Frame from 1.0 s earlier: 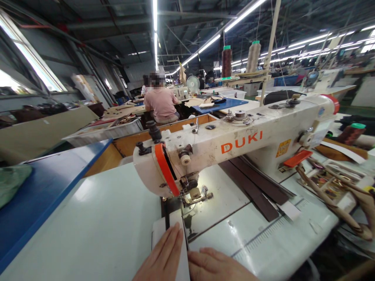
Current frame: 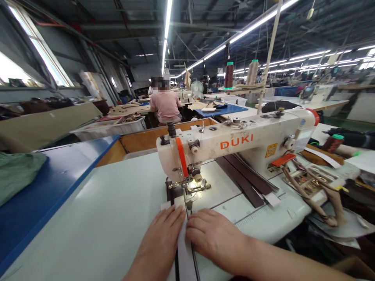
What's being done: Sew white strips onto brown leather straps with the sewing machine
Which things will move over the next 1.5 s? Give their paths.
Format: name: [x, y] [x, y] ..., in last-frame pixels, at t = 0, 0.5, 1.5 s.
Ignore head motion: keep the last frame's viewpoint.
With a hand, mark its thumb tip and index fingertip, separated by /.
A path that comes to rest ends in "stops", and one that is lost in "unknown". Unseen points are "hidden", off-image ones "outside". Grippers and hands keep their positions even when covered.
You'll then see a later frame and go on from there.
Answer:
brown leather strap with white backing: [175, 254] [173, 205] [180, 237]
white strip: [185, 250] [184, 239] [188, 230]
left hand: [172, 227]/[186, 213] [177, 223]/[187, 212] [184, 207]/[190, 198]
right hand: [189, 244]/[191, 242] [186, 239]/[193, 240] [188, 219]/[194, 222]

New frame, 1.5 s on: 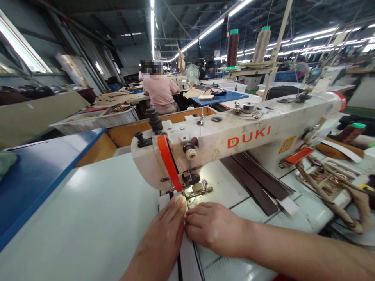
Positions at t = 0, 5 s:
brown leather strap with white backing: [176, 264] [174, 245]
white strip: [187, 251] [188, 244]
right hand: [186, 236]/[194, 237] outside

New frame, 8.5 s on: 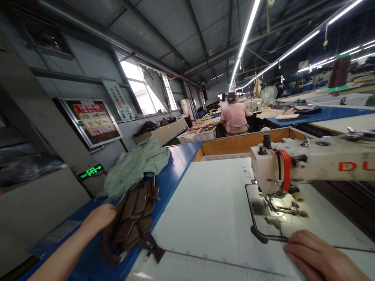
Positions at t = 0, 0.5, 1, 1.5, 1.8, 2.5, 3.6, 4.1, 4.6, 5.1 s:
brown leather strap with zipper: [115, 219] [214, 224] [278, 262] [262, 244] [264, 239] [259, 239] [256, 233] [257, 230] [277, 247] [264, 242]
white strip: hidden hidden hidden hidden hidden hidden hidden outside outside [295, 273]
left hand: [124, 208]/[118, 214] [200, 235]/[208, 210] [257, 240]/[250, 224] [259, 200]/[255, 197] [261, 201]/[259, 202] [258, 197]/[258, 195] [250, 192]/[247, 191] [247, 199]/[244, 196] [269, 233]/[270, 223] outside/[292, 267]

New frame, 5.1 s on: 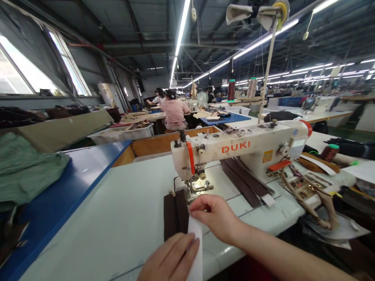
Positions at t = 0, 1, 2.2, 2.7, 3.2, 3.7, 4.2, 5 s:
brown leather strap with zipper: [175, 230] [174, 244] [176, 223] [176, 225] [176, 228] [174, 249] [178, 250] [188, 229]
white strip: [195, 242] [181, 236] [183, 220] [183, 223] [182, 225] [184, 238] [187, 240] [194, 226]
left hand: [179, 263]/[193, 239] [172, 227]/[185, 212] [171, 222]/[183, 209] unknown
right hand: [191, 213]/[187, 211] [184, 263]/[181, 243] unknown

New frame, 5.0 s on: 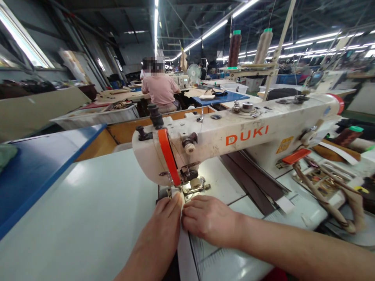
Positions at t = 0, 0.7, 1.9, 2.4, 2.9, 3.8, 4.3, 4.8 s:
brown leather strap with zipper: [175, 256] [174, 275] [169, 255] [171, 280] [168, 270] [167, 242] stops
white strip: [185, 248] [190, 263] [187, 244] [188, 254] [184, 250] [178, 240] stops
left hand: [174, 216]/[187, 201] [176, 225]/[185, 210] unknown
right hand: [183, 225]/[190, 227] [191, 233]/[188, 228] outside outside/[197, 275] [189, 251]/[191, 247] [173, 262]/[177, 262] unknown

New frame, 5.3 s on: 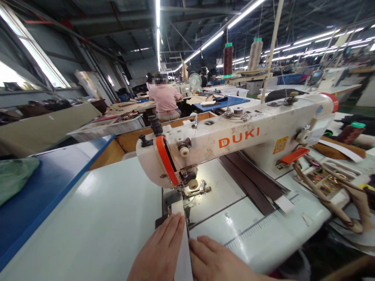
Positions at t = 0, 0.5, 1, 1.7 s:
brown leather strap with zipper: [173, 254] [172, 259] [173, 275] [176, 252]
white strip: [183, 250] [184, 253] [184, 263] [185, 244]
left hand: [169, 248]/[184, 224] [169, 246]/[184, 224] [166, 241]/[184, 222] [172, 222]/[186, 206]
right hand: [177, 274]/[186, 266] [179, 275]/[185, 269] [188, 247]/[189, 246] [185, 229]/[192, 233]

